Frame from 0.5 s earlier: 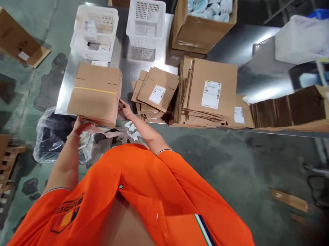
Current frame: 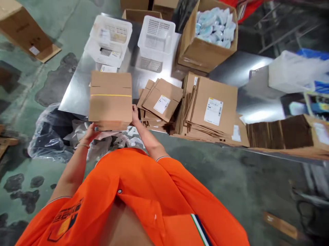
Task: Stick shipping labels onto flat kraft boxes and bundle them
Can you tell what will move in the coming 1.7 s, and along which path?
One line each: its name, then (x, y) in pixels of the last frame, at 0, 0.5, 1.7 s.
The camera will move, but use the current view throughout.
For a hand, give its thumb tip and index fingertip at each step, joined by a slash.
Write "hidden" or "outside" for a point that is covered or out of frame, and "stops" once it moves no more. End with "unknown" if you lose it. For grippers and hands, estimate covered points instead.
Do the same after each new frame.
bundle of flat kraft boxes with yellow strap: (111, 99) (119, 101) (116, 100)
left hand: (100, 131)/(99, 127) (97, 115)/(98, 114) (103, 108)/(104, 109)

